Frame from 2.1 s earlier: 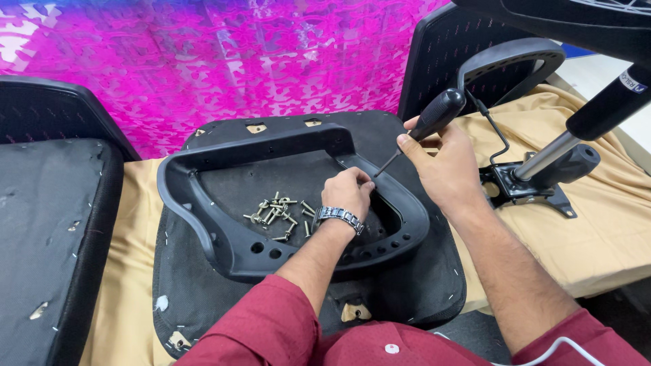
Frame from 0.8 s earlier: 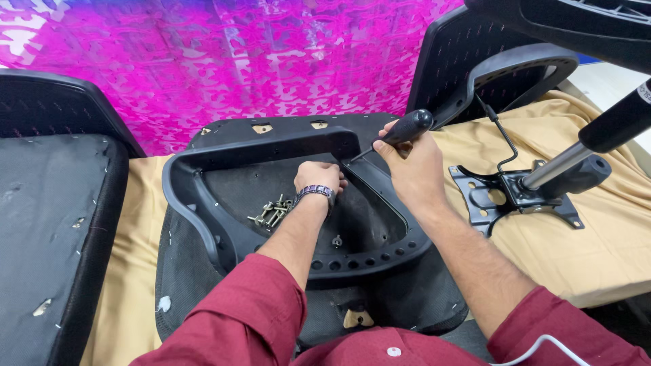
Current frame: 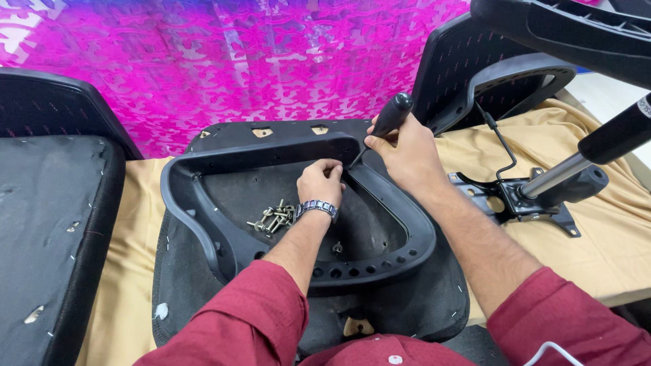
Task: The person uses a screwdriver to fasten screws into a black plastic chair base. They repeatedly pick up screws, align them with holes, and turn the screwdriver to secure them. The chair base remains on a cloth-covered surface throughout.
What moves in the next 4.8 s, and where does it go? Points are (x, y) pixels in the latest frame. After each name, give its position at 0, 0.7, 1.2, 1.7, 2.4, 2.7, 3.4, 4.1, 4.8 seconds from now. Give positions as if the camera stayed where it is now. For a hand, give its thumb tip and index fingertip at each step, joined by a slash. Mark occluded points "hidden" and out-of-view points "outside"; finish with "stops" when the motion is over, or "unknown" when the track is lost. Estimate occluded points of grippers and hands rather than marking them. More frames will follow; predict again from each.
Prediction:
black-handled screwdriver: (384, 125) (373, 113) (366, 110) (361, 112) stops
left hand: (338, 166)/(341, 164) (347, 165)/(352, 156) (350, 164)/(354, 157) (349, 164)/(353, 155) (350, 162)/(354, 156) (350, 163)/(352, 157) (352, 162)/(350, 156) (353, 160)/(351, 156) (360, 149)/(362, 144)
right hand: (369, 140)/(380, 123) (360, 134)/(369, 119) (355, 133)/(363, 115) (355, 135)/(359, 114) (356, 128)/(364, 111) (347, 133)/(362, 108) (343, 138)/(354, 119) (347, 136)/(353, 113) (352, 132)/(355, 106)

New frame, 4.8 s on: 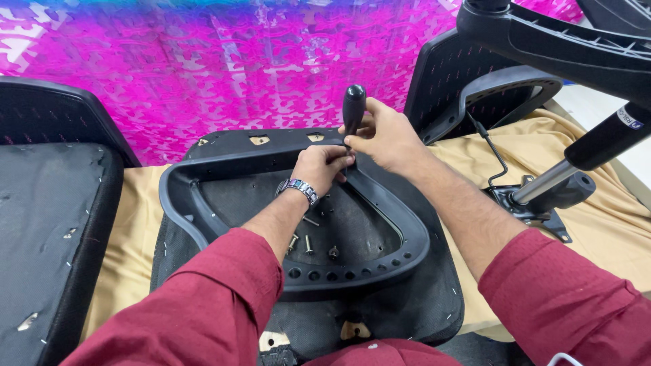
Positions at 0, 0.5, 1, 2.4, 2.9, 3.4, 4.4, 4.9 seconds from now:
black-handled screwdriver: (352, 118) (346, 122) (351, 122) (369, 121) (366, 122) (366, 123) (360, 122) (358, 122)
left hand: (354, 156)/(356, 152) (353, 160)/(350, 158) (354, 159)/(353, 156) (357, 161)/(349, 155) (359, 162)/(350, 159) (358, 162)/(348, 155) (355, 164)/(344, 156) (354, 165)/(343, 158)
right hand: (347, 140)/(349, 116) (343, 144)/(347, 118) (344, 143)/(344, 124) (349, 146)/(359, 136) (350, 145)/(359, 132) (345, 147)/(354, 138) (344, 145)/(350, 133) (343, 145)/(349, 133)

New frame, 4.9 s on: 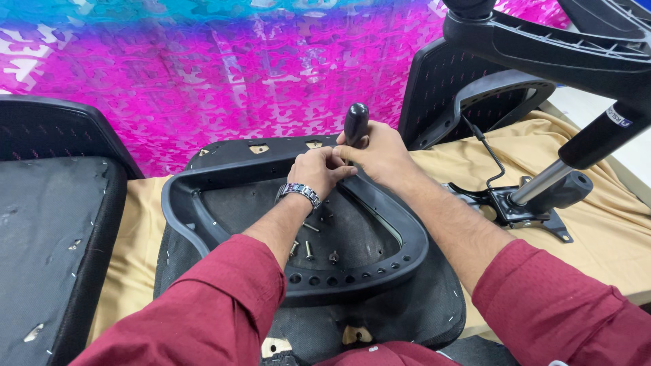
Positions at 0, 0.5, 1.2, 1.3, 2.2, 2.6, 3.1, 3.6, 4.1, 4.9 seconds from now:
left hand: (352, 172)/(340, 166) (357, 162)/(352, 149) (355, 165)/(342, 162) (356, 164)/(344, 162) (356, 165)/(347, 160) (354, 169)/(342, 166) (358, 163)/(352, 156) (356, 166)/(353, 162) (355, 168)/(345, 162) (353, 166)/(348, 166)
right hand: (339, 153)/(345, 141) (341, 148)/(344, 129) (345, 149)/(353, 133) (349, 149)/(355, 131) (348, 149)/(355, 130) (346, 150)/(351, 130) (344, 143)/(347, 126) (345, 146)/(344, 124) (339, 151)/(345, 128) (343, 147)/(342, 124)

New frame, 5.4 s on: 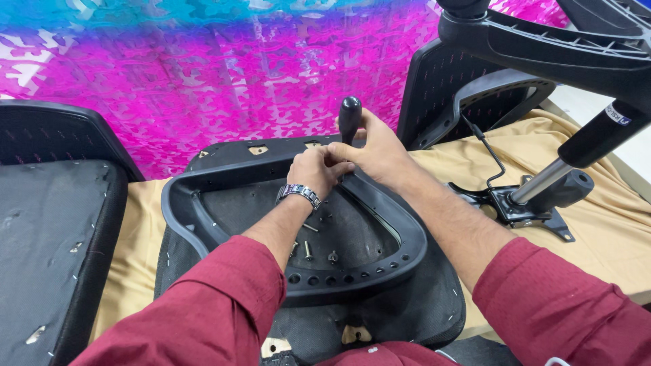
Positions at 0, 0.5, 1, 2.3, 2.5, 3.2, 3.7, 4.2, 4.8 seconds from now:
black-handled screwdriver: (348, 125) (353, 132) (355, 127) (347, 125) (347, 127) (346, 124) (356, 124) (370, 125) (375, 123)
left hand: (351, 168)/(338, 166) (353, 169)/(339, 168) (351, 167)/(343, 163) (353, 163)/(342, 153) (353, 162)/(344, 152) (357, 161)/(347, 149) (358, 164)/(355, 156) (333, 182)/(336, 179) (341, 186)/(339, 178)
right hand: (332, 149)/(340, 123) (336, 150)/(340, 130) (341, 145)/(347, 128) (338, 140)/(347, 115) (338, 150)/(342, 117) (340, 140)/(344, 110) (342, 139)/(346, 113) (360, 136)/(368, 120) (362, 135)/(370, 119)

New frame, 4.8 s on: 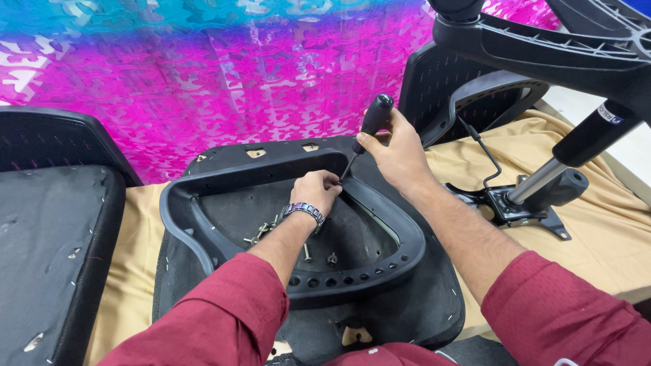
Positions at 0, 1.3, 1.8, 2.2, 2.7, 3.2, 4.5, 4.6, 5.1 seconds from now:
black-handled screwdriver: (371, 125) (394, 164) (364, 184) (346, 205) (331, 208) (261, 193) (151, 191) (146, 189) (135, 192)
black plastic loop armrest: (331, 284) (331, 284) (331, 284) (331, 284) (292, 297) (274, 298) (243, 285) (242, 285) (225, 288)
left hand: (339, 189)/(337, 180) (314, 214)/(318, 208) (266, 227)/(266, 217) (224, 238)/(224, 231) (192, 251)/(187, 251) (149, 249)/(142, 245) (152, 237)/(161, 229) (154, 239)/(166, 230) (157, 242)/(161, 235)
right hand: (359, 137)/(367, 122) (384, 173)/(390, 150) (355, 189)/(360, 166) (334, 210)/(343, 184) (320, 208)/(332, 186) (245, 194)/(264, 172) (134, 208)/(147, 175) (133, 211)/(140, 176) (122, 220)/(124, 193)

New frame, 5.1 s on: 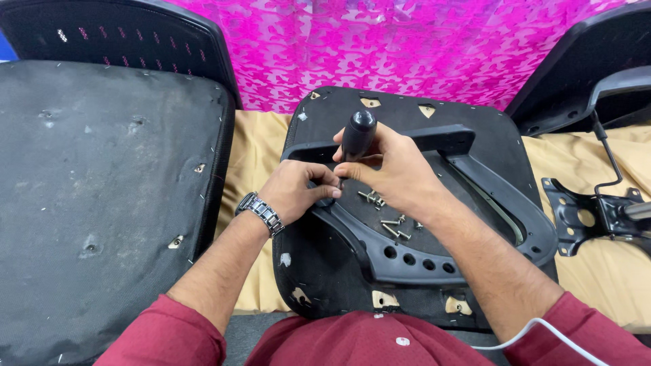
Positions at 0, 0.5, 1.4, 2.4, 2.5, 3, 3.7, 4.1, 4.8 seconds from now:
black-handled screwdriver: (355, 142) (350, 137) (342, 143) (345, 151) (342, 148) (338, 153) (340, 150) (348, 149) (340, 156)
left hand: (337, 192)/(336, 185) (338, 191)/(339, 181) (338, 195)/(329, 188) (336, 196)/(330, 188) (334, 195)/(334, 183) (335, 197)/(332, 188) (336, 193)/(329, 188) (338, 194)/(332, 185) (342, 201)/(324, 190)
right hand: (339, 169)/(340, 139) (334, 168)/(334, 131) (335, 174)/(329, 143) (333, 182)/(330, 154) (337, 178)/(327, 141) (334, 184)/(322, 144) (331, 191)/(321, 151) (334, 185)/(330, 159) (328, 186)/(329, 168)

